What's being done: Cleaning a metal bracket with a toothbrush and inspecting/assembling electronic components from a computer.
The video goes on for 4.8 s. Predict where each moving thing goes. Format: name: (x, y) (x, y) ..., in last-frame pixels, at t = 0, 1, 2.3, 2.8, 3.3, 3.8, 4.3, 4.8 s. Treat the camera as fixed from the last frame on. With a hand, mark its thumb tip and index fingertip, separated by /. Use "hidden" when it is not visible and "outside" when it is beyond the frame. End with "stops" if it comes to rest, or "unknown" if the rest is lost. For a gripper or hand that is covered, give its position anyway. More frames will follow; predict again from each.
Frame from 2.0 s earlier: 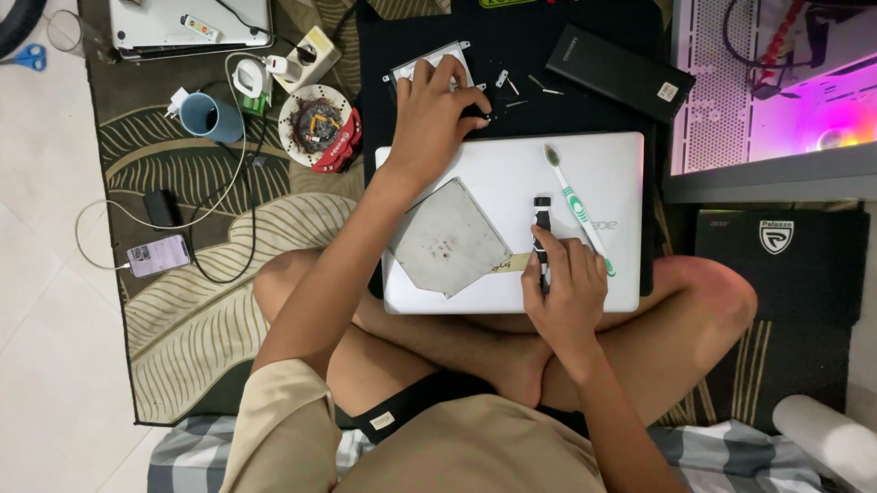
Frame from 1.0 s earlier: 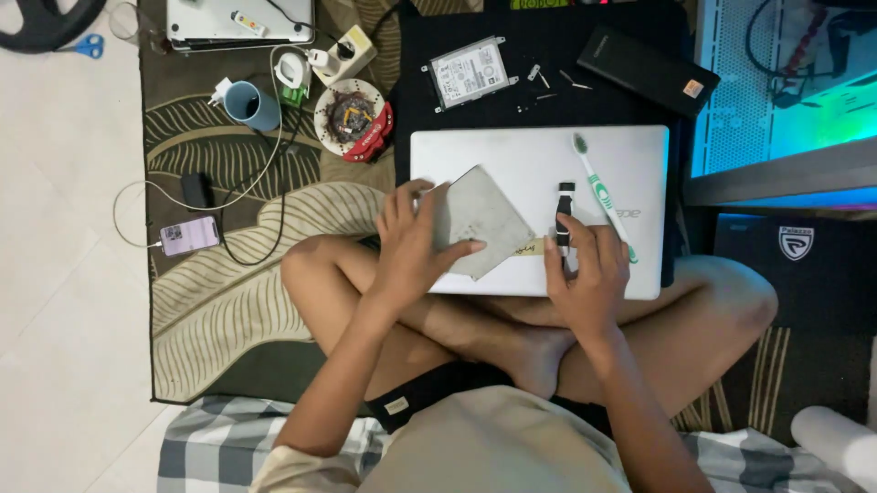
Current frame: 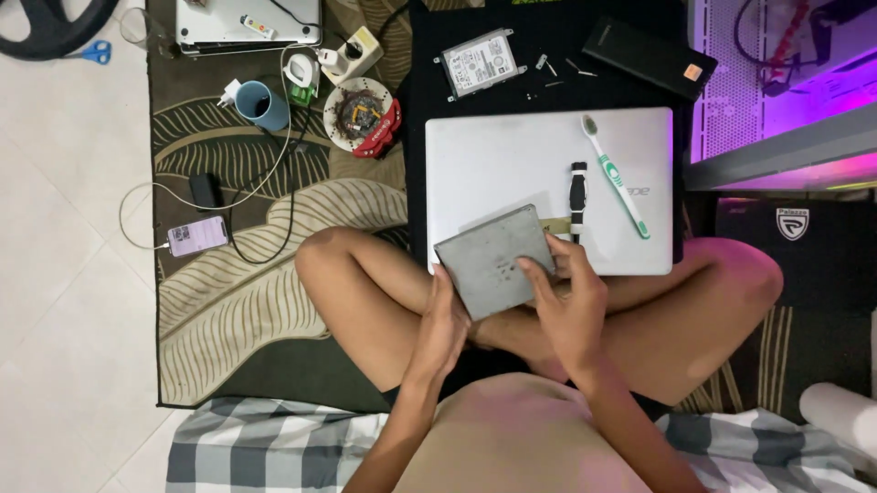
gray metal drive cover: (496, 262) (533, 204) (473, 160) stops
black slim optical drive: hidden (400, 239) (456, 214) (495, 184) (504, 187) (525, 201) (537, 215) (535, 213)
black and white screwdriver: (577, 200) (577, 200) (577, 200) (619, 38) (546, 28) (595, 75) (609, 170) (604, 168)
left hand: (441, 242)/(450, 229) (390, 249)/(344, 226) (437, 218)/(419, 194) (467, 186)/(456, 154) (483, 197)/(479, 179) (505, 207)/(512, 192) (530, 206)/(533, 183) (530, 202)/(533, 194)
right hand: (523, 258)/(546, 236) (555, 223)/(596, 192) (553, 220)/(585, 177) (610, 102)/(689, 31) (551, 78)/(573, 33) (580, 119)/(650, 75) (583, 181)/(649, 139) (579, 187)/(646, 148)

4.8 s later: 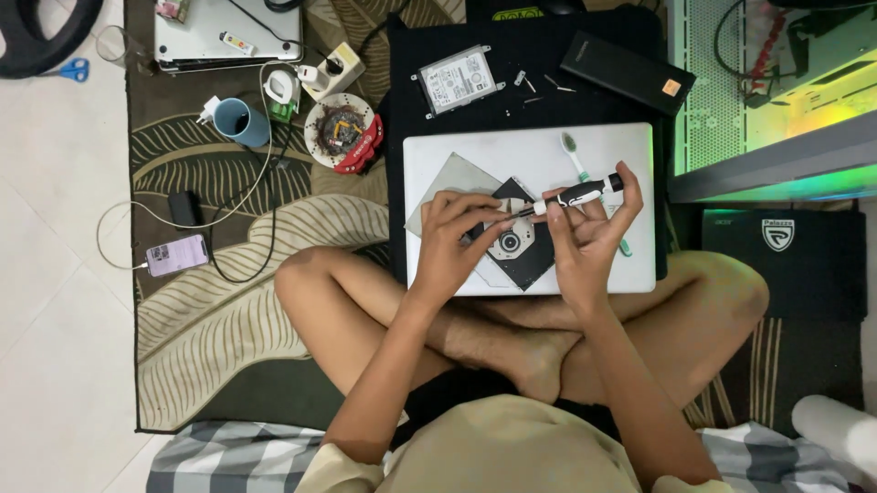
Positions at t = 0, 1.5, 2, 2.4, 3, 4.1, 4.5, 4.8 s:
black and white screwdriver: (573, 196) (579, 204) (583, 205) (558, 210) (563, 203) (575, 194) stops
left hand: (508, 222)/(511, 215) (490, 216)/(507, 201) (482, 252)/(499, 216) (484, 253)/(507, 214) (488, 257)/(504, 224) (512, 240)/(504, 219) (515, 233)/(505, 224) (512, 230)/(506, 225)
right hand: (558, 207)/(623, 167) (550, 214)/(617, 175) (550, 215)/(621, 175) (534, 227)/(591, 182) (546, 221)/(609, 179) (550, 211)/(617, 167) stops

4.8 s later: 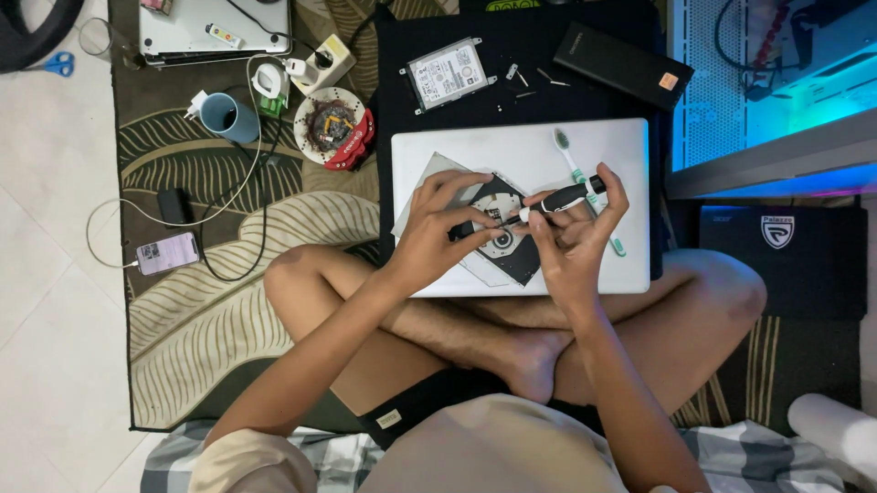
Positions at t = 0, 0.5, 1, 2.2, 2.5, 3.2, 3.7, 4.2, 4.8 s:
black slim optical drive: (502, 231) (503, 231) (501, 232) (519, 233) (517, 233) stops
black and white screwdriver: (559, 200) (557, 204) (548, 206) (572, 203) (558, 207) (544, 212) (531, 220) (523, 222) (518, 225)
left hand: (501, 232)/(495, 227) (495, 237)/(496, 201) (470, 240)/(491, 212) (495, 252)/(502, 224) (490, 251)/(508, 217) (493, 252)/(495, 226) stops
right hand: (535, 213)/(604, 167) (533, 215)/(599, 174) (527, 222)/(589, 181) (551, 219)/(616, 177) (540, 224)/(595, 180) (531, 227)/(574, 187) (512, 234)/(541, 204) (515, 232)/(532, 202) (500, 234)/(527, 209)

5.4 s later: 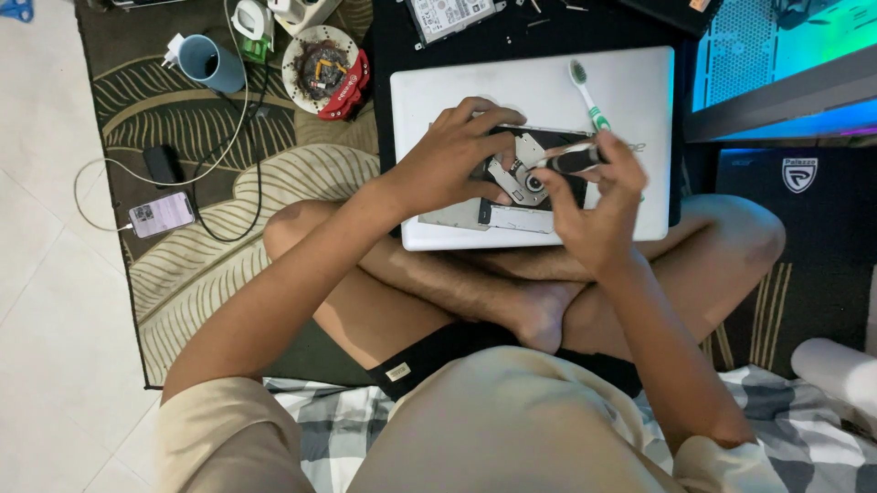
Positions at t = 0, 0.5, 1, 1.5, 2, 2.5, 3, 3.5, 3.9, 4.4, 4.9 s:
gray metal drive cover: (454, 218) (454, 218) (454, 218) (454, 218) (454, 218) (454, 218) (454, 218) (454, 218) (454, 218) (462, 178) (455, 178)
black slim optical drive: (532, 179) (536, 178) (545, 173) (500, 171) (491, 196) (479, 200) (468, 187) (348, 256) (350, 288) (355, 281) (354, 281)
black and white screwdriver: (571, 160) (622, 172) (638, 183) (615, 262) hidden hidden hidden (547, 168) (522, 114) (541, 125) (561, 136)
left hand: (507, 201)/(506, 169) (516, 182)/(515, 155) (518, 191)/(525, 120) (484, 195)/(452, 160) (434, 221)/(460, 197) (427, 234)/(443, 204) (425, 229)/(434, 201) (347, 277)/(312, 250) (354, 293)/(334, 271) (339, 291)/(339, 268) (340, 294)/(337, 266)
right hand: (542, 170)/(607, 131) (588, 176)/(681, 135) (610, 191)/(693, 145) (615, 217)/(620, 198) (489, 283)/(486, 232) (491, 278)/(486, 227) (478, 276)/(473, 218) (541, 171)/(538, 133) (523, 116)/(526, 92) (465, 209)/(470, 119) (453, 182)/(461, 124)

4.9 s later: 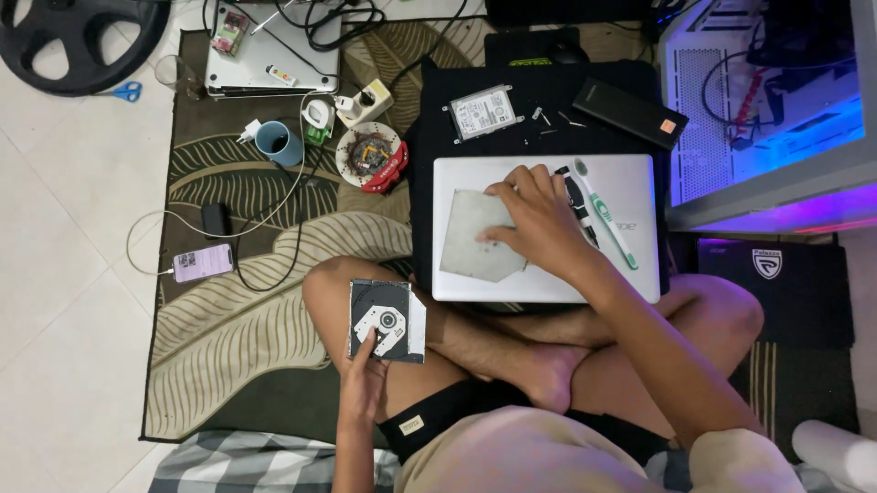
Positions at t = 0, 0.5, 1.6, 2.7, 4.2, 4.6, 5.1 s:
gray metal drive cover: (484, 236) (561, 313) (620, 307) (577, 306) (570, 300) (597, 290) (569, 295)
black slim optical drive: (385, 322) (388, 327) (538, 278) (543, 281) (488, 277) (515, 281) (544, 278)
left hand: (372, 331)/(369, 308) (379, 329)/(375, 307) (525, 323)/(520, 279) (539, 361)/(539, 289) (487, 312)/(478, 271) (442, 288)/(493, 263) (491, 309)/(510, 302)
right hand: (482, 238)/(491, 193) (575, 322)/(570, 268) (607, 321)/(697, 252) (593, 320)/(642, 254) (606, 319)/(628, 298) (619, 316)/(637, 261) (592, 314)/(622, 259)

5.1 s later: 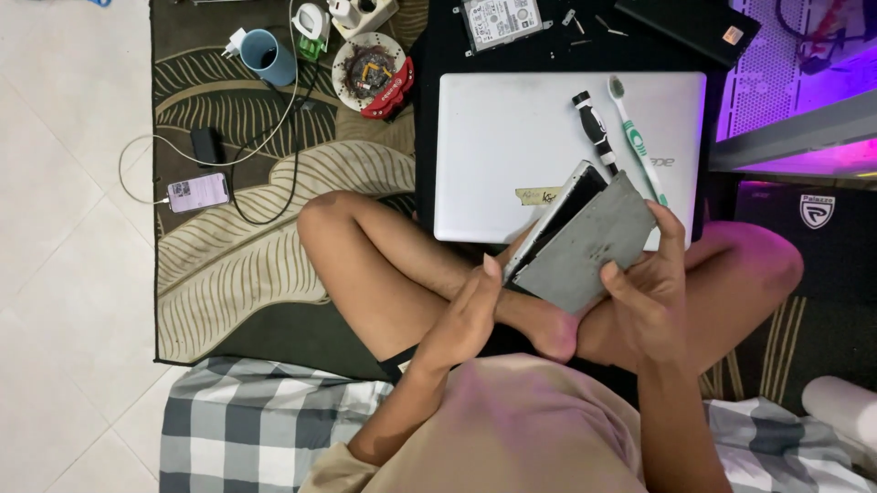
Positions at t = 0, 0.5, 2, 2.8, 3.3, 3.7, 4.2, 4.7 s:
gray metal drive cover: (589, 246) (582, 249) (535, 258) (527, 282) (548, 280) (536, 271) stops
black slim optical drive: (559, 222) (559, 226) (534, 210) (519, 257) (553, 236) (542, 231) stops
left hand: (496, 255)/(519, 248) (490, 273)/(526, 276) (493, 270)/(490, 253) (468, 282)/(472, 261) (512, 275)/(504, 234) (499, 255)/(498, 220) (516, 254)/(494, 209) (528, 254)/(496, 212)
right hand: (611, 265)/(653, 202) (604, 266)/(643, 202) (599, 280)/(605, 264) (610, 281)/(612, 266) (599, 275)/(606, 259) (586, 279)/(566, 257) (571, 287)/(560, 258) (561, 279)/(562, 245)

